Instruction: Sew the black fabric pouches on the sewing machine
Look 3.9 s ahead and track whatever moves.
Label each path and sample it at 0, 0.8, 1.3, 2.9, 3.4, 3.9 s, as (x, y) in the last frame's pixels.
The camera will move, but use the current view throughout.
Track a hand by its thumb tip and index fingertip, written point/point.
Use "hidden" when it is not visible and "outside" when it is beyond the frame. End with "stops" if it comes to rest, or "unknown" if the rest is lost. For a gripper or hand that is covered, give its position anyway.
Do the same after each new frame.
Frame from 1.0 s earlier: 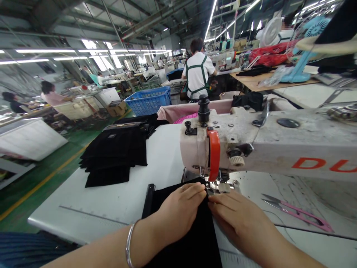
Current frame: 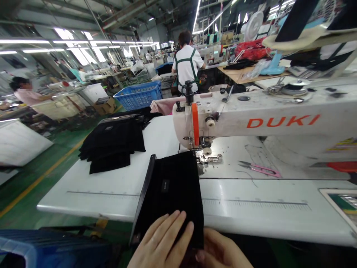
black zippered fabric pouch: (170, 197) (169, 190) (171, 193) hidden (172, 171) (173, 159)
left hand: (177, 246)/(190, 228) (158, 223)/(171, 211) (156, 222)/(169, 208) unknown
right hand: (196, 259)/(185, 235) (189, 205)/(192, 195) (180, 215)/(181, 217) unknown

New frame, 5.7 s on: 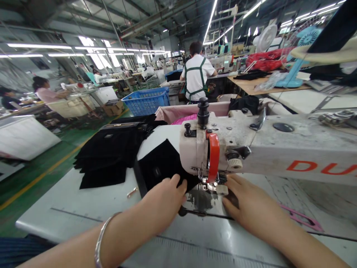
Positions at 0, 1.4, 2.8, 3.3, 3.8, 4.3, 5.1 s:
black zippered fabric pouch: (163, 168) (164, 213) (166, 208) (168, 182) (168, 166) (170, 165) (168, 169)
left hand: (187, 196)/(192, 189) (205, 252)/(209, 229) (205, 257)/(210, 234) (198, 217)/(205, 207) (195, 197)/(201, 190) (197, 197)/(201, 196) (198, 197)/(203, 197)
right hand: (227, 197)/(223, 193) (223, 241)/(210, 252) (225, 228)/(205, 231) (221, 216)/(202, 204) (221, 201)/(210, 196) (217, 193)/(216, 193) (212, 202)/(203, 195)

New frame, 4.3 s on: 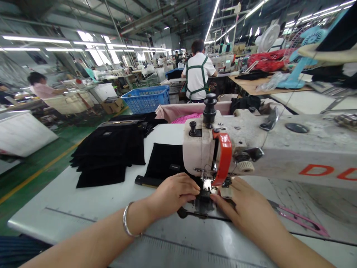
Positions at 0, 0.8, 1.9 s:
left hand: (198, 197)/(203, 196) (200, 198)/(205, 198) (199, 186)/(203, 187)
right hand: (218, 194)/(218, 193) (214, 203)/(205, 196) (217, 197)/(205, 191)

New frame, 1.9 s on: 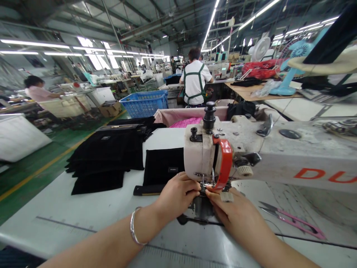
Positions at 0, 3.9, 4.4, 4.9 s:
black zippered fabric pouch: (109, 144) (94, 150) (137, 200) (157, 257)
left hand: (198, 191)/(202, 192) (113, 142)/(109, 137) (166, 233)/(167, 198) (159, 252)/(167, 246)

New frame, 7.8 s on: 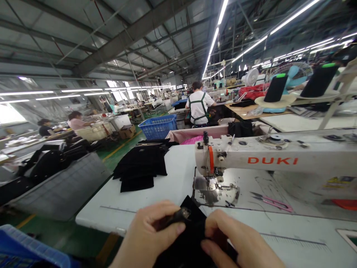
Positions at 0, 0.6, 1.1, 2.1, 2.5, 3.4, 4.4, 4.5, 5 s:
black zippered fabric pouch: (191, 237) (182, 204) (187, 205) (187, 199) (185, 197) (186, 196) (186, 195) (186, 192) (186, 187)
left hand: (185, 221)/(187, 223) (202, 181)/(200, 176) (204, 192)/(211, 187) (204, 190)/(211, 187) (208, 227)/(211, 191) (193, 209)/(203, 200) (208, 220)/(218, 211) (208, 214)/(216, 208) (209, 217)/(218, 216)

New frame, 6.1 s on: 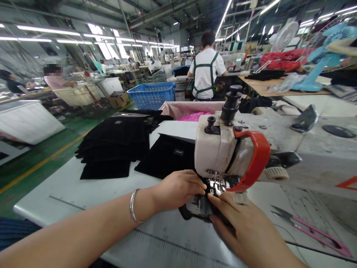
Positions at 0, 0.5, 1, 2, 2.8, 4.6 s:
black zippered fabric pouch: (174, 160) (172, 155) (173, 173) (173, 228) (170, 230) hidden
left hand: (199, 192)/(208, 197) (202, 179)/(205, 183) unknown
right hand: (216, 215)/(209, 197) (217, 209)/(210, 195) (232, 204)/(227, 204) (222, 221)/(211, 218) outside unknown

